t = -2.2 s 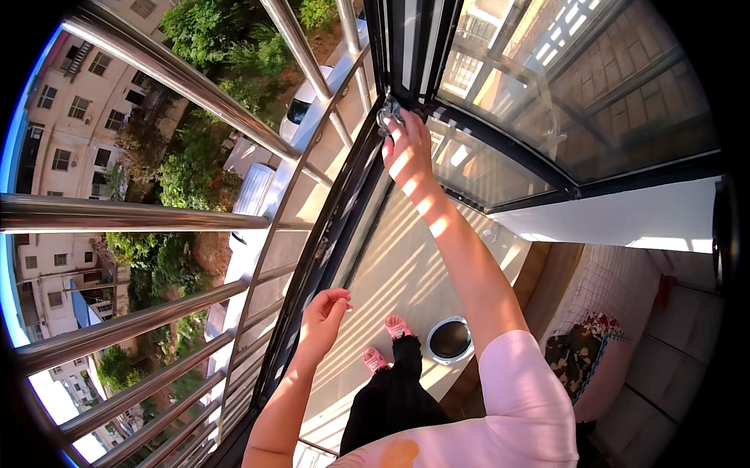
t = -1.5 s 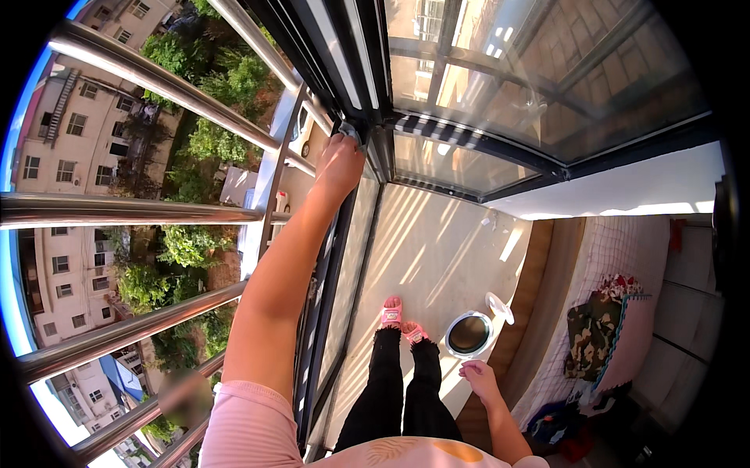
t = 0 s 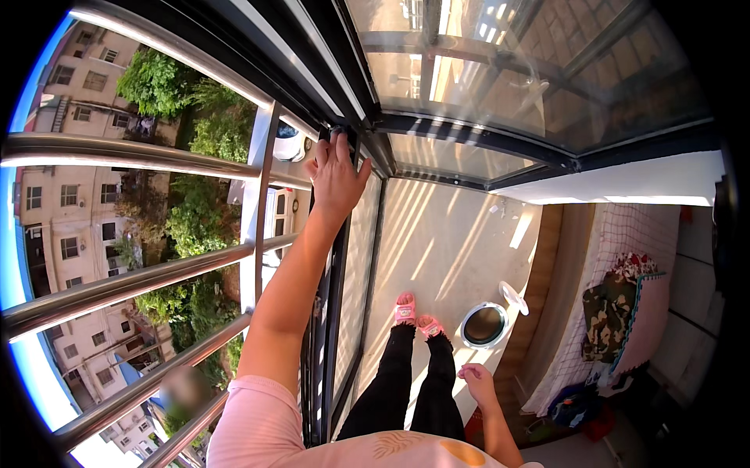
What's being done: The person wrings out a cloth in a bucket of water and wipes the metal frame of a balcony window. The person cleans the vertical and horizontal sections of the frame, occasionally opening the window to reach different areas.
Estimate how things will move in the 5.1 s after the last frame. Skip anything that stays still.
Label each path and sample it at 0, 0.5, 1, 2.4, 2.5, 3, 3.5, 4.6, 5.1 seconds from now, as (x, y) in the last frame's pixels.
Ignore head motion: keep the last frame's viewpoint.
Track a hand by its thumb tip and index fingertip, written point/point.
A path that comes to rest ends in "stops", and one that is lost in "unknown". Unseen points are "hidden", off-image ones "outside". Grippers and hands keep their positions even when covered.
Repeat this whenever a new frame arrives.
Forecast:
gray cleaning cloth: (337, 132) (336, 135) hidden hidden (331, 131) (328, 131) (327, 131) (324, 223) (326, 210)
left hand: (366, 162)/(340, 135) (339, 158)/(340, 140) (332, 150)/(335, 131) (333, 141)/(336, 130) (330, 145)/(332, 136) (324, 149)/(328, 142) (327, 139)/(330, 137) (328, 260)/(317, 238) (335, 352)/(332, 341)
right hand: (465, 370)/(461, 366) (457, 370)/(454, 366) (459, 366)/(456, 362) (456, 372)/(452, 368) (455, 371)/(452, 368) (451, 372)/(447, 370) (453, 370)/(449, 367) (393, 275)/(388, 266) (331, 204)/(329, 200)

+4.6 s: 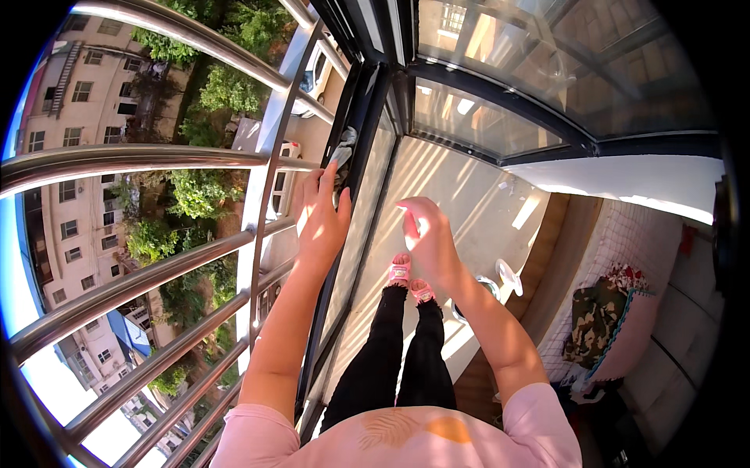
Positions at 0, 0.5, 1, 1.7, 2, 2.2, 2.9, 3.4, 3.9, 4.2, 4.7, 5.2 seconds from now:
gray cleaning cloth: (343, 152) (345, 143) (337, 192) (334, 182) (335, 177) (348, 147) (318, 259) (315, 267) (336, 201) (327, 228) (300, 359) (315, 343)
left hand: (340, 191)/(333, 166) (331, 292)/(330, 280) (338, 314)/(338, 305) (336, 335)/(336, 326) (337, 338)/(337, 328) (336, 340)/(336, 330) (353, 356)/(354, 346) (364, 392)/(362, 383) (359, 418)/(357, 409) (353, 428)/(350, 420) (356, 435)/(353, 428) (327, 406)/(324, 395)
right hand: (405, 217)/(402, 207) (351, 137)/(349, 134) (332, 216)/(330, 211) (343, 169)/(340, 166) (347, 158)/(343, 156) (354, 133)/(352, 130) (322, 258)/(320, 251) (319, 262)/(319, 258) (336, 192)/(335, 190) (331, 219)/(329, 217) (307, 354)/(304, 351) (323, 344)/(315, 337)

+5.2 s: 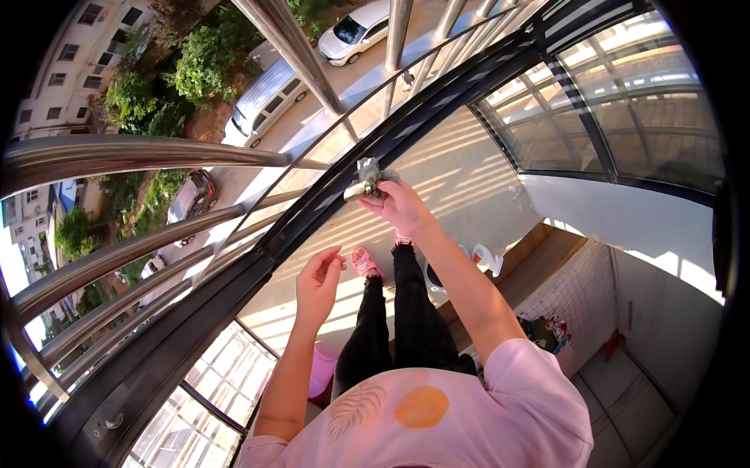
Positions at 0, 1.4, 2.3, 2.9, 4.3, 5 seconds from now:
gray cleaning cloth: (367, 181) (368, 209) (399, 218) (482, 114) (502, 58) (408, 122)
left hand: (341, 263)/(342, 249) (342, 190)/(332, 176) (381, 209)/(375, 196) (384, 220)/(380, 206) (386, 266)/(385, 258) (361, 302)/(360, 292)
right hand: (379, 185)/(369, 176) (388, 222)/(378, 200) (400, 217)/(398, 210) (475, 118)/(482, 106) (501, 62)/(500, 64) (408, 128)/(409, 128)

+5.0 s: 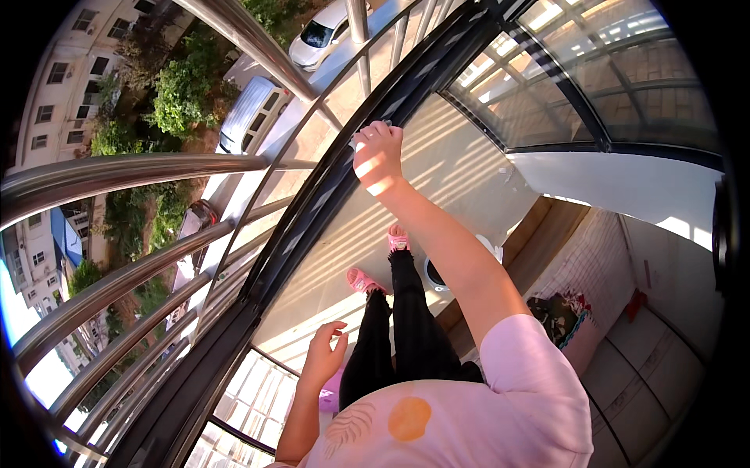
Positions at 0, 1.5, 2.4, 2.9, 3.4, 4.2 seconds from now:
gray cleaning cloth: (356, 140) (275, 273) hidden hidden (272, 272) (431, 309)
left hand: (345, 335)/(343, 325) (334, 375)/(331, 366) (332, 385)/(329, 376) (332, 384)/(328, 375) (323, 387)/(320, 377) (365, 355)/(366, 345)
right hand: (358, 147)/(359, 147) (267, 294)/(262, 290) (268, 296)/(266, 297) (269, 291)/(260, 291) (278, 275)/(262, 264) (441, 302)/(436, 290)

